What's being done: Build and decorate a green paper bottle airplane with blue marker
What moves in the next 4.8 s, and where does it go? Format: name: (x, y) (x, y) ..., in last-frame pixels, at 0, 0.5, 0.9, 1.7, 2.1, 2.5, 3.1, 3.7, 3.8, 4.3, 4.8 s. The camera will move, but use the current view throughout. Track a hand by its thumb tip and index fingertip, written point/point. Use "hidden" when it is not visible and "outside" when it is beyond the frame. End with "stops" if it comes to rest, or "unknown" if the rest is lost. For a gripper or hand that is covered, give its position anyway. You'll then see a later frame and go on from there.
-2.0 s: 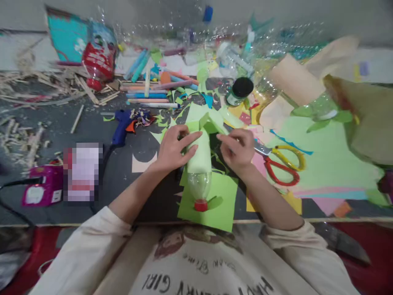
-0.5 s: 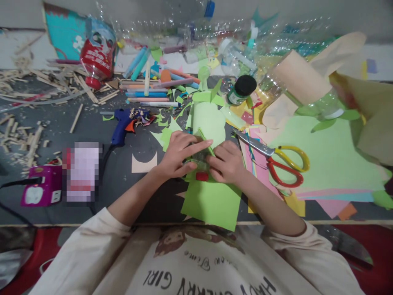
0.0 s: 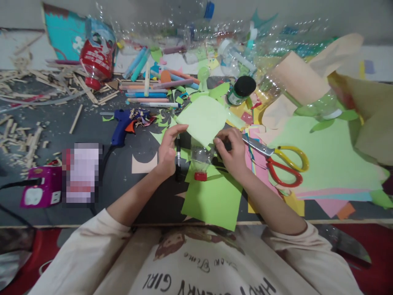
light green rounded paper wing: (206, 120) (231, 128) (240, 117) (246, 126) (238, 126) (239, 125) (238, 125) (237, 125) (236, 125) (235, 126) (234, 128)
blue hot glue gun: (123, 122) (123, 122) (123, 122) (125, 114) (162, 119) (169, 131) (171, 131) (170, 130) (170, 130) (168, 128) (164, 127)
left hand: (169, 150)/(184, 124) (184, 167)/(205, 144) (182, 133)/(190, 117) (139, 124)/(121, 121) (175, 136)/(159, 120) (172, 144)/(163, 133) (171, 144)/(162, 135) (171, 144)/(162, 131) (171, 144)/(162, 131) (169, 143)/(160, 128) (167, 141)/(158, 128)
right hand: (215, 139)/(215, 140) (223, 148)/(212, 146) (225, 131)/(225, 135) (227, 130)/(231, 145) (223, 131)/(219, 155) (225, 128)/(224, 156) (224, 130)/(226, 159) (224, 131)/(226, 159) (223, 131)/(225, 159) (221, 133)/(226, 160) (219, 135)/(226, 162)

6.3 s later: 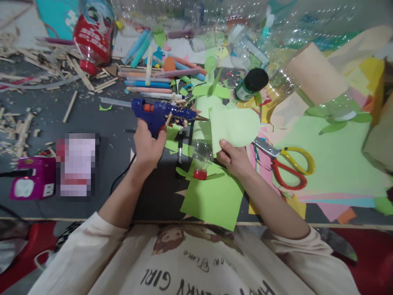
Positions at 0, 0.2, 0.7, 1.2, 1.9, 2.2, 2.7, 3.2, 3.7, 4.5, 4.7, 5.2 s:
plastic bottle airplane wrapped in green paper: (203, 129) (203, 129) (203, 129) (203, 129) (203, 129) (203, 129) (203, 129) (204, 132) (197, 139) stops
light green rounded paper wing: (234, 127) (234, 127) (233, 128) (232, 127) (234, 126) (239, 127) (247, 121) (245, 123) (234, 129) (236, 130) (240, 132) (242, 129)
blue hot glue gun: (158, 113) (156, 113) (153, 111) (151, 110) (135, 103) (121, 101) (115, 112) stops
left hand: (162, 127)/(150, 114) (161, 126)/(149, 112) (160, 126)/(148, 111) (158, 126)/(146, 109) (153, 117)/(134, 102) (133, 116)/(118, 109) (147, 114)/(134, 104) (195, 141)/(198, 123) (195, 146)/(195, 127) (191, 146)/(193, 125) (194, 147)/(193, 125) (201, 149)/(196, 125)
right hand: (220, 139)/(228, 163) (220, 139)/(229, 162) (220, 140)/(227, 160) (219, 141)/(227, 160) (229, 135)/(235, 155) (235, 136)/(238, 147) (239, 131)/(245, 140) (232, 134)/(236, 141) (223, 142)/(226, 149) (223, 140)/(223, 140) (224, 141)/(226, 139) (223, 136)/(226, 140)

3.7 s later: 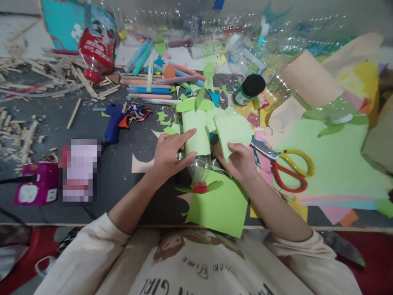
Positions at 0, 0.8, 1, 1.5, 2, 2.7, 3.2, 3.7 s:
light green rounded paper wing: (233, 133) (236, 134) (240, 136) (241, 133) (239, 132) stops
right hand: (223, 145)/(227, 152) (223, 144)/(223, 144) (224, 144)/(226, 143) (223, 140)/(226, 143) (219, 138)/(224, 141) (219, 139)/(222, 142) stops

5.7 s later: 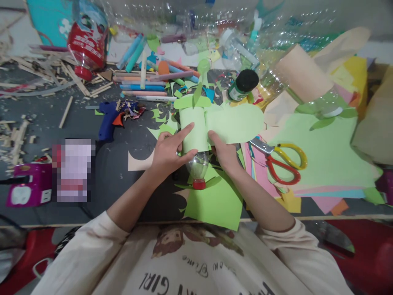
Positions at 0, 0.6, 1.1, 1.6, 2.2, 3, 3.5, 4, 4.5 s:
plastic bottle airplane wrapped in green paper: (195, 140) (195, 140) (195, 140) (195, 140) (196, 140) (195, 140) (211, 131) (210, 131) (207, 118)
light green rounded paper wing: (235, 124) hidden hidden (233, 124) (235, 125) (234, 126) (248, 124) (247, 123) (245, 116)
light green rounded paper wing: hidden hidden hidden hidden hidden hidden (192, 112) (187, 110) (175, 84)
left hand: (196, 148)/(193, 126) (197, 148)/(194, 126) (198, 147)/(195, 125) (198, 147)/(195, 125) (199, 147)/(195, 125) (200, 148)/(195, 125) (192, 139)/(192, 125) (182, 133)/(182, 116) (166, 129)/(155, 99)

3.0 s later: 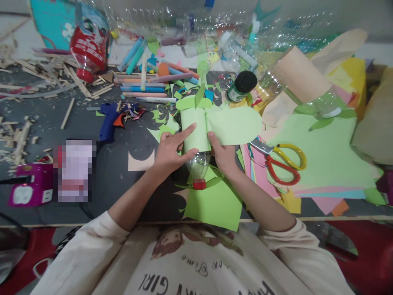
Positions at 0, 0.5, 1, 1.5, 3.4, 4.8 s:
plastic bottle airplane wrapped in green paper: (195, 140) (211, 131) (210, 131) (207, 119) stops
light green rounded paper wing: (234, 126) (248, 124) (247, 123) (244, 117) hidden hidden
light green rounded paper wing: hidden (192, 112) (187, 111) (175, 85) (251, 130) (238, 117)
blue hot glue gun: (112, 117) (112, 117) (112, 117) (112, 117) (112, 117) (161, 119)
left hand: (199, 148)/(195, 126) (193, 140)/(192, 126) (182, 133)/(182, 116) (166, 130)/(155, 100) (178, 130)/(178, 129) (172, 137)/(154, 122)
right hand: (208, 133)/(207, 129) (232, 120)/(232, 134) (234, 119)/(230, 132) (244, 117)/(231, 142) (226, 133)/(213, 145) (225, 124)/(216, 139)

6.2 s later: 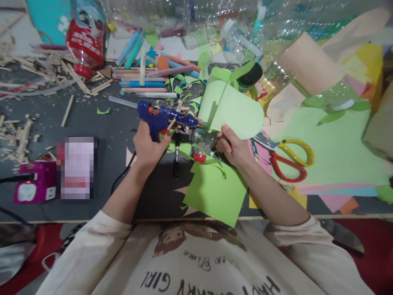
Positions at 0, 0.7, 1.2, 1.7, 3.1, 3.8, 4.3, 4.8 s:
light green rounded paper wing: (237, 112) (234, 115) (231, 118) (230, 121) (226, 124) (224, 127) stops
blue hot glue gun: (160, 117) (159, 116) (156, 115) (154, 113) (146, 111) (141, 109) (139, 108) (137, 107)
left hand: (168, 132)/(154, 119) (165, 131)/(151, 118) (163, 131)/(147, 118) (160, 131)/(147, 118) (156, 128)/(140, 115) (154, 127)/(140, 113) (154, 125)/(138, 112) (151, 121)/(134, 112)
right hand: (226, 121)/(216, 138) (220, 126)/(213, 141) (217, 131)/(212, 146) (214, 134)/(210, 149) (210, 139)/(207, 153) (209, 141)/(207, 155) (207, 143)/(207, 156) (206, 144)/(207, 157)

